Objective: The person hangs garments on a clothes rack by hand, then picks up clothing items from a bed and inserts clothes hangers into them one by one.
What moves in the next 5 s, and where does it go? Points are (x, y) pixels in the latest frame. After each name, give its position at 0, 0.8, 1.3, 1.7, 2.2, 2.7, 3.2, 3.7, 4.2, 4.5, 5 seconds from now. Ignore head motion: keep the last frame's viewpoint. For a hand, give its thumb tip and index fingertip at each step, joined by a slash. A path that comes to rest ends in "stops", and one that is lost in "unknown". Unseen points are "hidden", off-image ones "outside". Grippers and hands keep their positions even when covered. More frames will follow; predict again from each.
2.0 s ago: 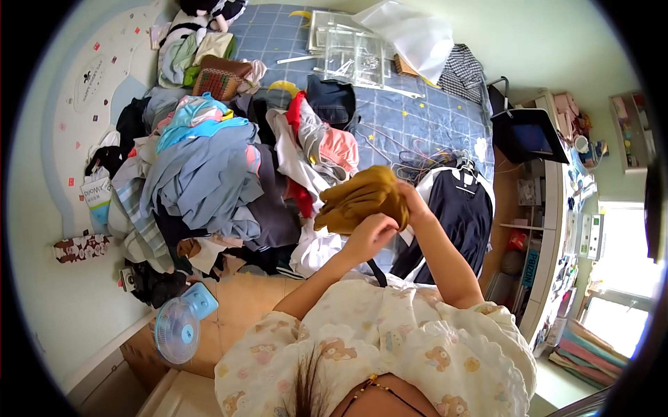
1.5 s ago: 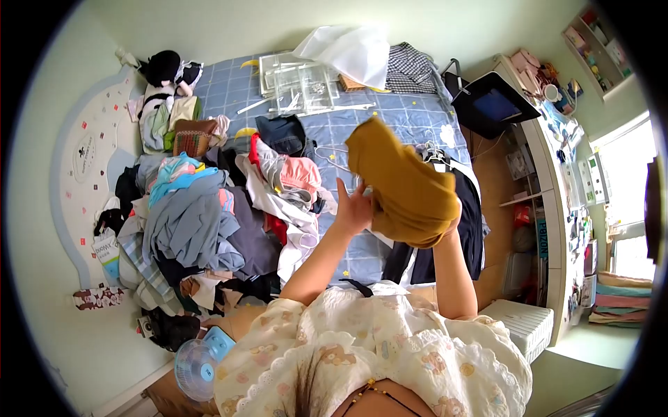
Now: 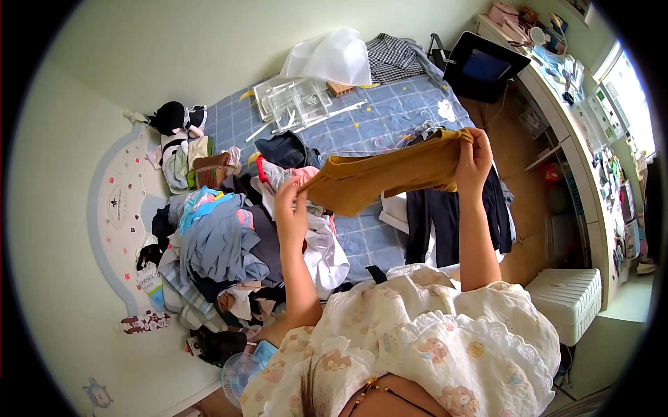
mustard yellow shirt: (384, 173) (358, 204) (353, 209) (342, 202) (368, 223) (378, 198) (376, 222) (374, 230) (367, 224) (344, 226) (307, 197)
pale pink plastic hanger: hidden hidden hidden (372, 152) (372, 152) (372, 152) (372, 153) (377, 128) (379, 169) (375, 208) (369, 203)
left hand: (303, 189)/(303, 183) (322, 199)/(349, 198) (326, 190)/(334, 183) (290, 200)/(292, 203) (307, 226)/(305, 226) (345, 207)/(344, 206) (345, 246)/(338, 253) (345, 256)/(340, 257) (314, 218)/(314, 215) (277, 202)/(272, 200) (266, 157)/(260, 156)
right hand: (463, 136)/(461, 132) (343, 230)/(339, 221) (381, 212)/(377, 196) (404, 172)/(399, 166) (404, 185)/(403, 191) (383, 168)/(386, 165) (392, 163)/(389, 148) (400, 148)/(398, 138) (422, 205)/(412, 199) (441, 232)/(430, 230) (438, 229)/(424, 225)

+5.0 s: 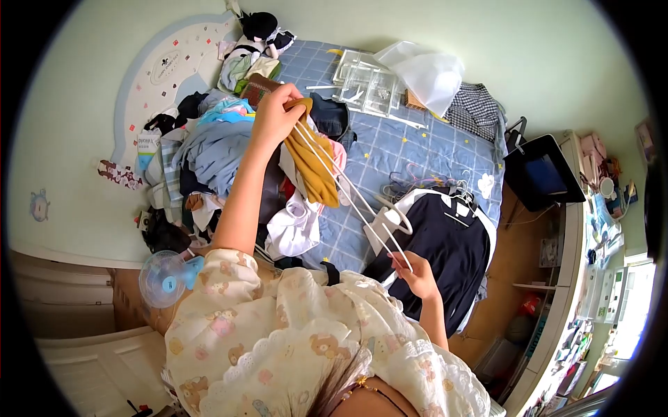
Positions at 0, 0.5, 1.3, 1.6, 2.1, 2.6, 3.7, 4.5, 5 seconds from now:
mustard yellow shirt: (311, 162) (345, 127) (332, 157) (310, 173) (322, 186) (323, 181) (321, 191) (373, 210) (387, 237)
pale pink plastic hanger: (360, 205) (378, 169) (384, 170) (353, 137) (346, 156) (352, 174) (311, 158) (399, 181) (394, 211)
left hand: (302, 105)/(298, 102) (372, 157)/(363, 156) (364, 127)/(345, 115) (337, 106)/(321, 103) (326, 132)/(311, 128) (317, 148)/(303, 144) (275, 147)/(267, 146) (309, 160)/(303, 147) (328, 204)/(324, 199)
right hand: (398, 269)/(390, 257) (372, 242)/(363, 227) (432, 224)/(377, 218) (353, 218)/(357, 190) (348, 211)/(357, 191) (337, 216)/(342, 202) (409, 209)/(412, 204) (453, 221)/(455, 218) (470, 248)/(473, 243)

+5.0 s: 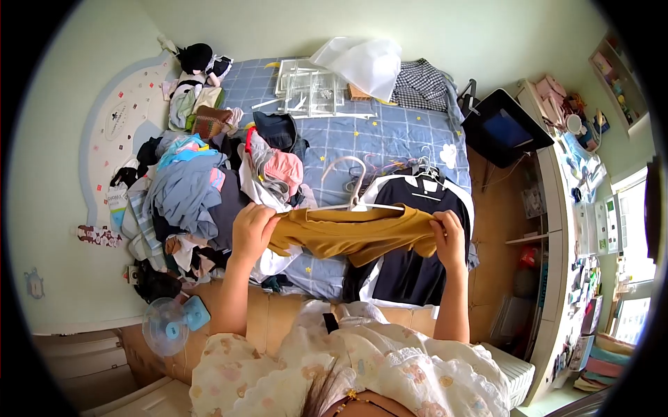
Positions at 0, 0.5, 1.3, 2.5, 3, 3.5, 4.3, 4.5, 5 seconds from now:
mustard yellow shirt: (353, 234) (382, 255) (410, 349) (425, 227) stops
pale pink plastic hanger: (355, 206) (406, 219) (458, 317) (427, 172) stops
gray drawstring shorts: (263, 165) (263, 165) (263, 165) (263, 165) (263, 165) (263, 165) (262, 182) (264, 194) (253, 191)
left hand: (278, 218)/(272, 215) (279, 276)/(275, 270) (340, 358)/(342, 359) (319, 257)/(312, 236) (264, 248)/(259, 229) (258, 191)/(258, 180) (243, 183)/(245, 179) (245, 207)/(244, 204) (226, 197)/(226, 191)
right hand: (433, 224)/(435, 218) (487, 276)/(490, 274) (506, 369)/(512, 367) (414, 235)/(424, 223) (321, 232)/(325, 226) (281, 215)/(283, 203) (292, 211)/(289, 204) (302, 219)/(299, 215) (299, 212)/(295, 204)

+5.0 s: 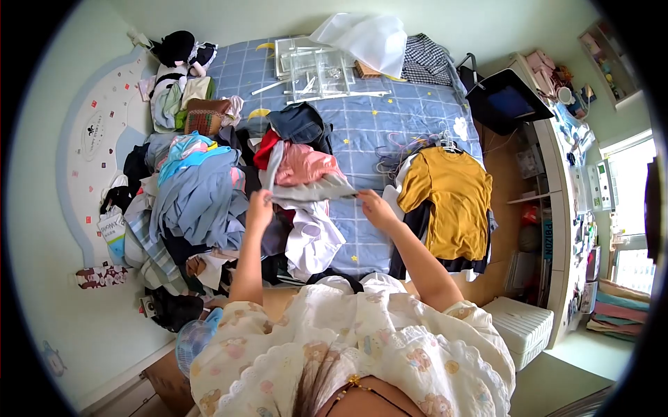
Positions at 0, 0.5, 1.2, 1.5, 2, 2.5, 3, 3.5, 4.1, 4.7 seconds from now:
gray drawstring shorts: (309, 190) (317, 185) (379, 222) (381, 217) (365, 195) (353, 205) (345, 213) (363, 218) (381, 219) (370, 220)
purple hanger: hidden hidden hidden (412, 152) (412, 152) (399, 165) (412, 142) (439, 181) (446, 208) (433, 201)
pink wire hanger: (403, 150) (403, 150) (403, 150) (403, 150) (403, 150) (403, 150) (407, 136) (439, 149) (446, 157) (426, 168)
left hand: (269, 201)/(269, 194) (235, 154)/(228, 150) (320, 225)/(323, 211) (322, 215)/(327, 205) (333, 211)/(332, 198) (317, 235)/(308, 228) (306, 232)/(299, 227) (334, 194)/(334, 187) (359, 189)/(358, 184) (344, 198)/(340, 195)
right hand: (365, 205)/(358, 197) (404, 168)/(403, 148) (435, 222)/(436, 218) (432, 201)/(432, 198) (386, 181)/(389, 179) (383, 191)/(391, 189) (404, 152)/(402, 154) (436, 206)/(434, 205) (460, 232)/(458, 230) (451, 206)/(448, 199)

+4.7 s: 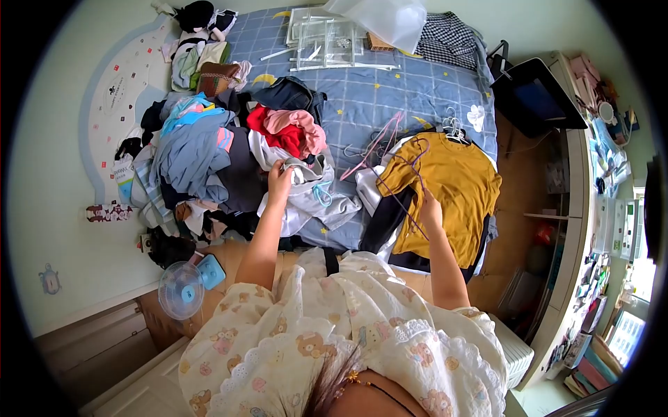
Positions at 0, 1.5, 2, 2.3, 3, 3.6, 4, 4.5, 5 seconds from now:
gray drawstring shorts: (317, 193) (276, 156) (277, 193) (251, 177) (266, 237) (238, 218) (275, 226) (290, 227) (302, 234)
purple hanger: (407, 188) (330, 172) (332, 199) (279, 190) (230, 225) (207, 219) (288, 200) (287, 204) (287, 195)
left hand: (292, 166)/(291, 163) (244, 126)/(237, 118) (226, 198)/(209, 194) (174, 203)/(157, 202) (181, 244)/(171, 241) (109, 232)/(118, 224) (156, 230)/(154, 219) (176, 242)/(164, 224) (181, 220)/(177, 213)
right hand: (425, 197)/(425, 189) (380, 248)/(378, 231) (381, 262)/(387, 258) (301, 251)/(306, 235) (253, 364)/(229, 377) (312, 301)/(300, 295) (355, 297)/(359, 287) (354, 295)/(358, 283) (422, 322)/(424, 311)

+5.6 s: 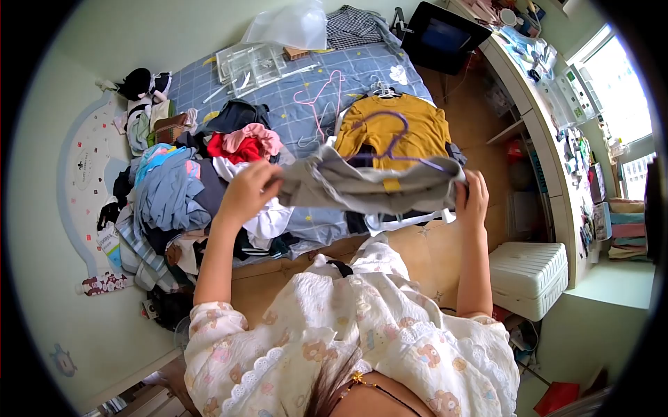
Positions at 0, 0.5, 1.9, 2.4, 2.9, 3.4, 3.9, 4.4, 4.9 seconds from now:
gray drawstring shorts: (365, 186) (420, 155) (379, 118) stops
purple hanger: (389, 154) (433, 90) hidden hidden hidden hidden hidden hidden hidden
white garment: (261, 214) (261, 214) (261, 214) (252, 190) (236, 180) (211, 151) (263, 150) (237, 155) (193, 136)
left hand: (280, 182)/(278, 172) (369, 121)/(372, 115) (251, 229)/(241, 212) (259, 217)/(257, 212) (264, 198)/(267, 187) (229, 189)/(234, 186) (229, 174)/(247, 167) (201, 115)/(212, 108) (170, 115)/(167, 102)
right hand: (459, 181)/(463, 174) (476, 109)/(477, 105) (304, 181)/(304, 172) (305, 213)/(307, 207) (275, 174)/(267, 188) (241, 133)/(236, 136) (305, 69)/(310, 85) (276, 129)/(269, 125) (240, 146)/(227, 135)

